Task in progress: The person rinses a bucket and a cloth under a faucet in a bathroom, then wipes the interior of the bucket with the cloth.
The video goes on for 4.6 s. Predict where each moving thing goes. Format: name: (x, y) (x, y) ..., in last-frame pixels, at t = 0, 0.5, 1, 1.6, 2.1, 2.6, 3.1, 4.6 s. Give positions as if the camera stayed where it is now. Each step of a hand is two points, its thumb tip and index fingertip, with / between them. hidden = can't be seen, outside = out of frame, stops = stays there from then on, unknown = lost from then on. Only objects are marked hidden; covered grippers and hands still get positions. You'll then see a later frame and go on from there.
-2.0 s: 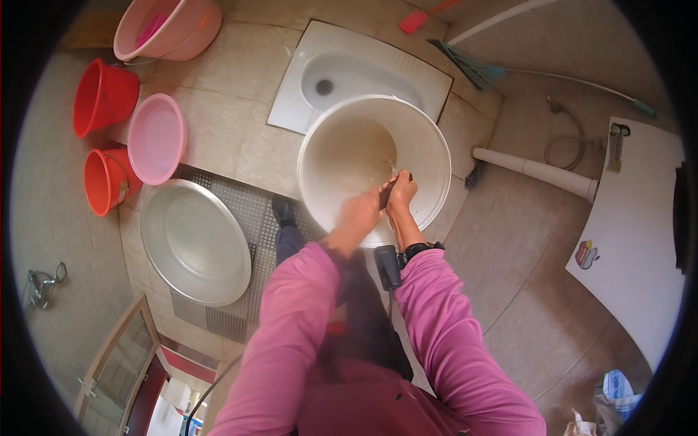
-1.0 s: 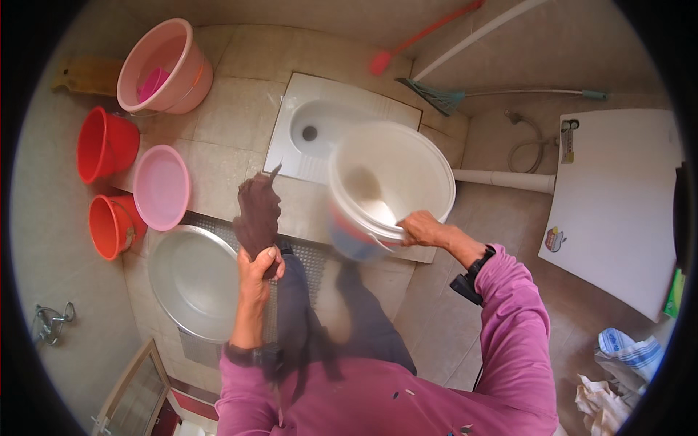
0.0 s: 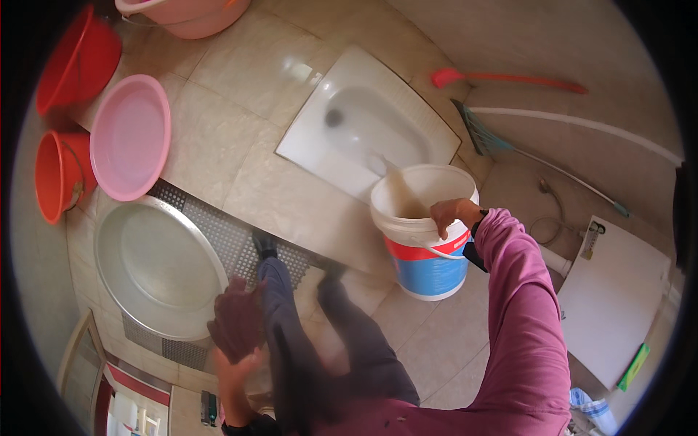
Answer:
white bucket with red and blue label: (425, 231) (415, 226) (409, 219) (403, 229) (422, 225) (439, 251) (441, 269) (418, 279)
dark brown cloth: (238, 318) (288, 355) (304, 359) (291, 338) (243, 274) (217, 241) (302, 217) (327, 352)
left hand: (252, 353)/(239, 332) (269, 358)/(244, 322) (257, 344)/(244, 313) (256, 347)/(241, 318) (253, 347)/(255, 322) (327, 354)/(310, 319) (411, 311)/(408, 291) (346, 274)/(349, 268)
right hand: (447, 238)/(445, 227) (444, 218)/(443, 204) (426, 200)/(428, 187) (412, 217)/(415, 200) (442, 266)/(437, 257) (406, 309)/(407, 306) (374, 308)/(372, 306) (315, 409)/(322, 402)

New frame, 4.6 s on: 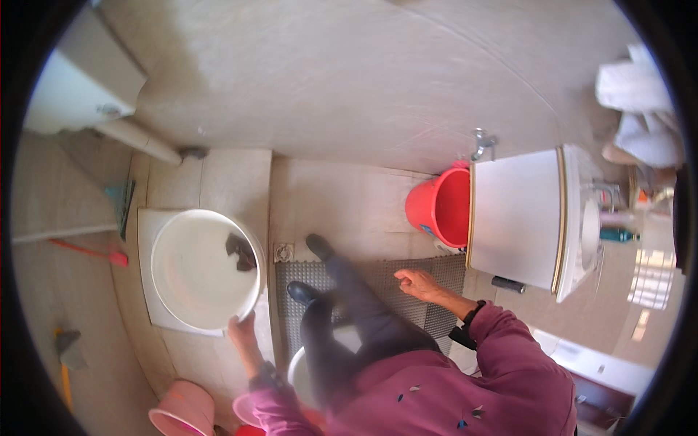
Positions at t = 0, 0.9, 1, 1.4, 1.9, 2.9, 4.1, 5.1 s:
white bucket with red and blue label: (206, 270) (388, 206) (388, 203) (395, 195) stops
left hand: (236, 320)/(236, 310) (366, 249)/(365, 245) (366, 247)/(364, 242) (375, 238)/(369, 233) (354, 265)/(346, 260) (317, 361)/(317, 357) (323, 265)/(324, 263) (360, 256)/(358, 256)
right hand: (402, 287)/(397, 274) (482, 161)/(481, 152) (480, 160)/(478, 152) (478, 167)/(476, 159) (493, 157)/(484, 154) (465, 302)/(464, 303) (450, 379)/(448, 374) (452, 370)/(448, 365)

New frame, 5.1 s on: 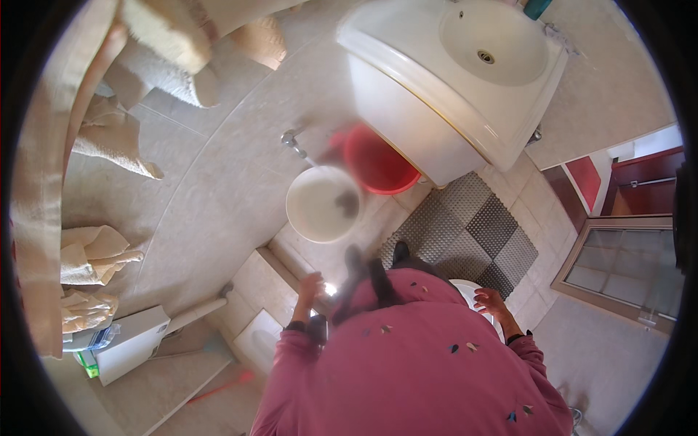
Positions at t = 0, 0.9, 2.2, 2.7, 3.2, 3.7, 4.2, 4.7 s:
left hand: (317, 278)/(321, 277) (285, 264)/(288, 260) (290, 250)/(294, 251) (281, 268)/(285, 265) (281, 258)/(282, 253) (281, 260)/(283, 254) (278, 257)/(280, 256) (294, 242)/(297, 235)
right hand: (478, 298)/(476, 293) (450, 310)/(449, 306) (446, 318)/(443, 314) (438, 318)/(435, 314) (436, 325)/(434, 321) (441, 314)/(438, 311) (436, 313)/(433, 308) (427, 312)/(425, 308)

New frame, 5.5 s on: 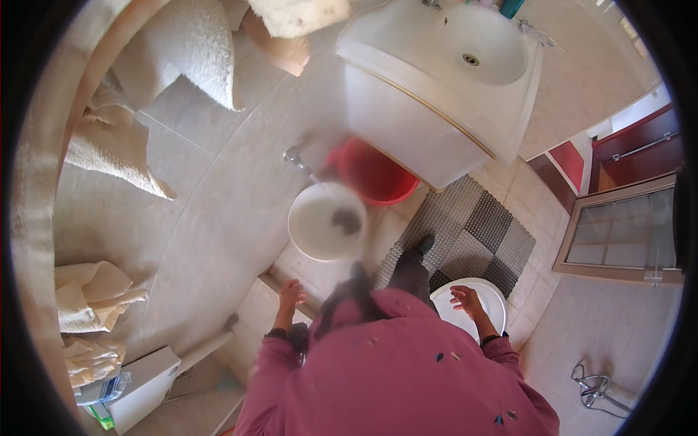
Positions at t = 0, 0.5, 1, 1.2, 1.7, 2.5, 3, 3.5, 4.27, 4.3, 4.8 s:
left hand: (298, 285)/(298, 281) (294, 289)/(299, 288) (304, 275)/(305, 270) (300, 275)/(299, 270) (291, 272)/(291, 266) (287, 275)/(285, 269) (290, 271)/(293, 269) (293, 269)/(290, 263) (288, 271)/(287, 267) (288, 272)/(287, 268) (289, 277)/(288, 274)
right hand: (455, 294)/(451, 291) (454, 306)/(452, 302) (457, 308)/(456, 303) (462, 309)/(459, 306) (452, 302)/(450, 298) (451, 307)/(448, 304) (451, 306)/(449, 303) (454, 314)/(452, 310) (455, 305)/(454, 301) stops

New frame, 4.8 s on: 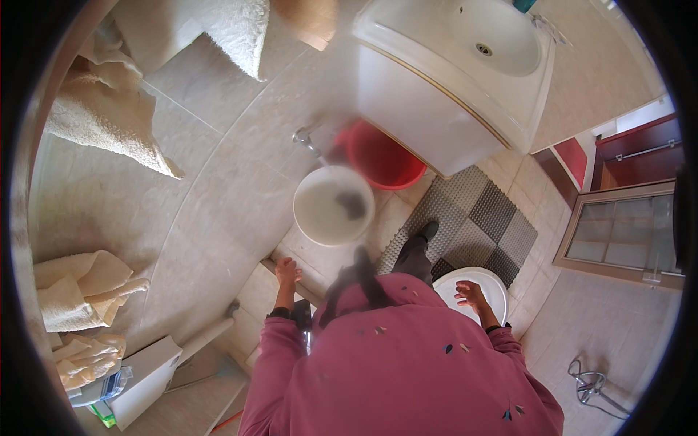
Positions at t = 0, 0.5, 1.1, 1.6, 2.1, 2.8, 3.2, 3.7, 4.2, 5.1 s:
left hand: (294, 263)/(293, 259) (295, 265)/(290, 259) (301, 254)/(302, 252) (298, 235)/(295, 226) (307, 184)/(308, 175) (301, 274)/(300, 269) (317, 279)/(310, 274) (371, 331)/(371, 332) (330, 306)/(325, 304) (333, 275)/(325, 274)
right hand: (458, 290)/(457, 285) (456, 295)/(454, 290) (456, 296)/(454, 291) (444, 290)/(441, 287) (436, 313)/(435, 309) (478, 288)/(474, 286) (447, 234)/(443, 234) (431, 190)/(428, 190) (457, 198)/(450, 195) (494, 223)/(489, 222)

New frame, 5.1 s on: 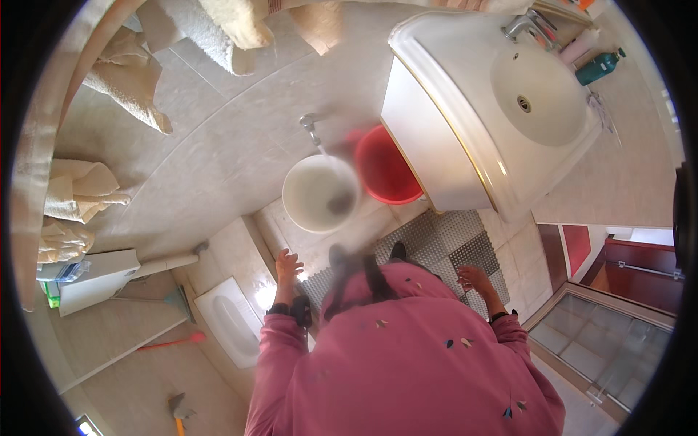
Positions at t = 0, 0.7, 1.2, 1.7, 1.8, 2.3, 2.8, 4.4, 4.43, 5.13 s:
left hand: (293, 255)/(288, 251) (289, 261)/(289, 257) (293, 240)/(293, 234) (290, 244)/(288, 234) (290, 243)/(286, 233) (272, 250)/(278, 248) (294, 244)/(293, 238) (304, 180)/(304, 179) (304, 177)/(303, 176) (252, 215)/(251, 215)
right hand: (462, 274)/(459, 270) (453, 303)/(452, 300) (451, 303)/(450, 299) (451, 308)/(451, 303) (449, 311)/(448, 306) (469, 263)/(469, 256) (504, 178)/(510, 164) (504, 155)/(509, 147) (505, 160)/(511, 153) (442, 132)/(443, 123)

